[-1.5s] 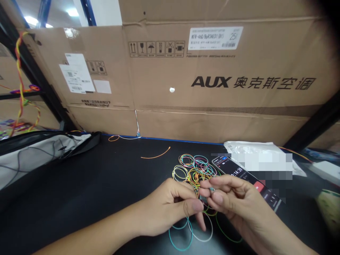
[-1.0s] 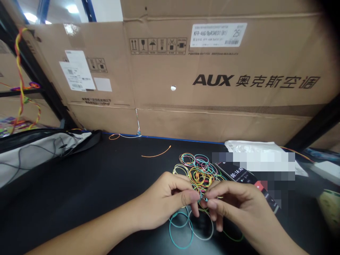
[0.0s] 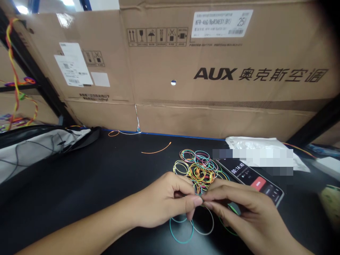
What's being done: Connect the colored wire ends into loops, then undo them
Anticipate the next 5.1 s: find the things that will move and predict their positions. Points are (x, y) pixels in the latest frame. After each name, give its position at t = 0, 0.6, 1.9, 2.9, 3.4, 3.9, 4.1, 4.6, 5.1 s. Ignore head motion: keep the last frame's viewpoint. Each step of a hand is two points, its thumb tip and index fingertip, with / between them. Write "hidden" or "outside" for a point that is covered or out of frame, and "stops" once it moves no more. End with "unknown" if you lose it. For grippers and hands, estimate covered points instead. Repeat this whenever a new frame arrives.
teal wire loop: (201, 199) (203, 198) (202, 208) (195, 197) (190, 201) (195, 196) (195, 199) (195, 197) (192, 201)
left hand: (209, 206)/(193, 225) (211, 206)/(201, 214) (194, 196)/(199, 197) (199, 209)/(192, 192) (193, 211)/(182, 197) (197, 190)/(195, 192) (195, 187)/(195, 195) (194, 191)/(197, 195) (192, 201)/(192, 203)
right hand: (206, 202)/(197, 203) (201, 209)/(205, 203) (213, 183)/(211, 193) (204, 198)/(199, 206) (203, 207)/(195, 213) (200, 196)/(200, 198) (198, 197)/(199, 200) (205, 197)/(197, 197) (204, 205)/(192, 209)

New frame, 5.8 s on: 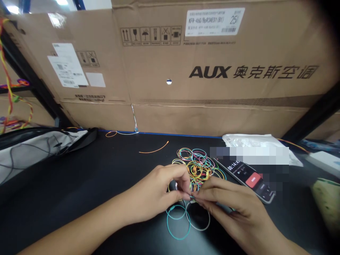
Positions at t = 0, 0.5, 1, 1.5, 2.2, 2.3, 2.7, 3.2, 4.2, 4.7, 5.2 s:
teal wire loop: (190, 198) (188, 190) (186, 187) (186, 187) (186, 187) (186, 187) (186, 187) hidden hidden hidden hidden
orange wire with screw clasp: (155, 151) (155, 151) (158, 153) (178, 152) (218, 196) (213, 190) (195, 177) (192, 181) (197, 200) (196, 201) (196, 194)
left hand: (188, 198)/(187, 196) (185, 181)/(178, 189) (145, 152)/(153, 152) (163, 159)/(170, 160) (194, 191)/(198, 196) (188, 186)/(194, 192) (177, 175)/(179, 173) (188, 168)/(177, 168) (203, 203)/(186, 200) (201, 209)/(186, 200) (198, 186)/(191, 192)
right hand: (201, 199)/(190, 205) (200, 194)/(198, 203) (202, 179)/(199, 182) (198, 178)/(195, 165) (190, 198)/(191, 196) (193, 191)/(194, 193) (213, 162)/(212, 164) (199, 176)/(198, 180) (196, 204)/(197, 205) (195, 202)/(196, 208) (198, 190)/(196, 190)

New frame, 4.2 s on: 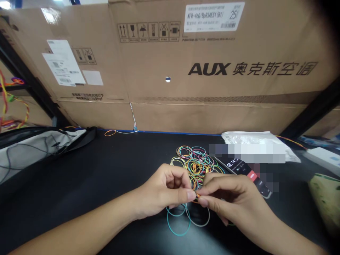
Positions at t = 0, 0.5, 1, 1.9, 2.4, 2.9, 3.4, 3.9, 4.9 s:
orange wire with screw clasp: (197, 197) (196, 197) (196, 191) (195, 188) (197, 190) (197, 196) (196, 194) hidden hidden
pile of colored wire loops: (193, 171) (193, 171) (193, 171) (193, 171) (193, 171) (193, 171) (193, 171) (194, 173) (175, 168)
left hand: (202, 200)/(186, 197) (200, 206)/(185, 197) (197, 183)/(190, 189) (191, 182)/(192, 189) (191, 195)/(197, 200) (191, 190)/(188, 207) (188, 188)/(186, 207) (195, 203)/(193, 199) (180, 187)/(178, 153)
right hand: (196, 201)/(196, 202) (195, 198)/(196, 205) (197, 187)/(195, 187) (196, 191)/(196, 187) (200, 194)/(196, 200) (193, 199)/(199, 203) (199, 196)/(198, 205) (198, 215)/(190, 168) (177, 167)/(178, 148)

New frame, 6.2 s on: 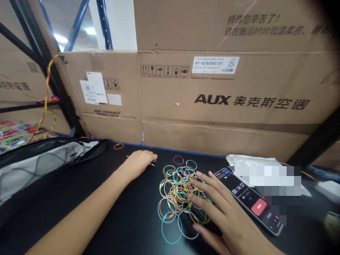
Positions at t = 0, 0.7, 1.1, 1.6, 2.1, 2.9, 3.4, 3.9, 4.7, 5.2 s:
white wire with screw clasp: (151, 164) (144, 155) (167, 170) (215, 201) (203, 205) (198, 207) (199, 209) (200, 205) (201, 216) (201, 210)
left hand: (153, 163)/(154, 163) (164, 161)/(172, 158) unknown
right hand: (199, 220)/(188, 199) (201, 213)/(189, 197) unknown

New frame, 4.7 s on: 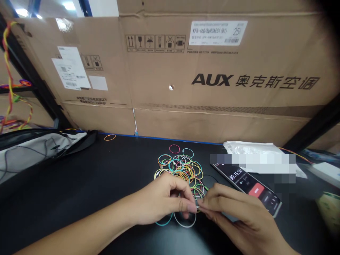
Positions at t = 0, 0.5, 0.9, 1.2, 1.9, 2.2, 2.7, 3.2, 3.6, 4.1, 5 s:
white wire with screw clasp: (197, 208) (197, 200) (194, 208) (196, 203) (192, 212) (190, 211) (192, 223) (194, 207) (196, 192) (196, 187) hidden
orange wire loop: (110, 137) (110, 137) (110, 137) (110, 137) (110, 137) (110, 137) (110, 137) (110, 137) (110, 137) (114, 138) (167, 155)
pile of colored wire loops: (180, 176) (180, 176) (180, 176) (180, 176) (180, 176) (180, 176) (180, 176) (180, 176) (180, 176) (180, 176) (184, 181)
left hand: (204, 212)/(195, 212) (202, 204)/(200, 212) (194, 214)/(193, 215) (196, 204)/(195, 209) (199, 224)/(192, 221) (198, 210)/(196, 218) (204, 233)/(193, 236) (195, 214)/(188, 211) (169, 159)/(167, 148) (136, 147)/(130, 139) (185, 201)/(185, 165)
right hand: (206, 205)/(197, 213) (206, 200)/(201, 212) (203, 209)/(197, 220) (203, 202)/(201, 217) (201, 212)/(195, 224) (202, 212)/(196, 220) (203, 217)/(198, 232) (195, 211)/(201, 224) (200, 191)/(204, 197) (202, 198)/(201, 203) (184, 211)/(181, 171)

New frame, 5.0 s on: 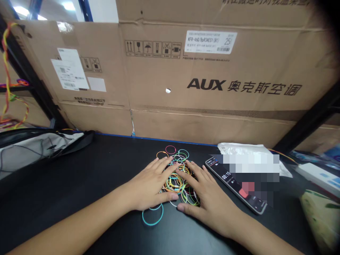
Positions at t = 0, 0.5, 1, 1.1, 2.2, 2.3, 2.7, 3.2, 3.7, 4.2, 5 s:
left hand: (179, 199)/(180, 166) (176, 205)/(179, 165) (180, 207)/(180, 173) (179, 205)/(180, 164) (175, 202)/(177, 160) (174, 211)/(177, 162) (172, 203)/(176, 161) (179, 200)/(178, 168) (179, 197)/(176, 170) (151, 197)/(161, 156) (159, 199)/(163, 157)
right hand: (178, 210)/(176, 171) (185, 200)/(183, 173) (185, 199)/(186, 180) (184, 201)/(184, 168) (179, 182)/(181, 174) (179, 182)/(181, 173) (181, 181)/(178, 167) (179, 193)/(177, 164) (179, 194)/(179, 160) (205, 241)/(199, 164) (195, 233)/(201, 172)

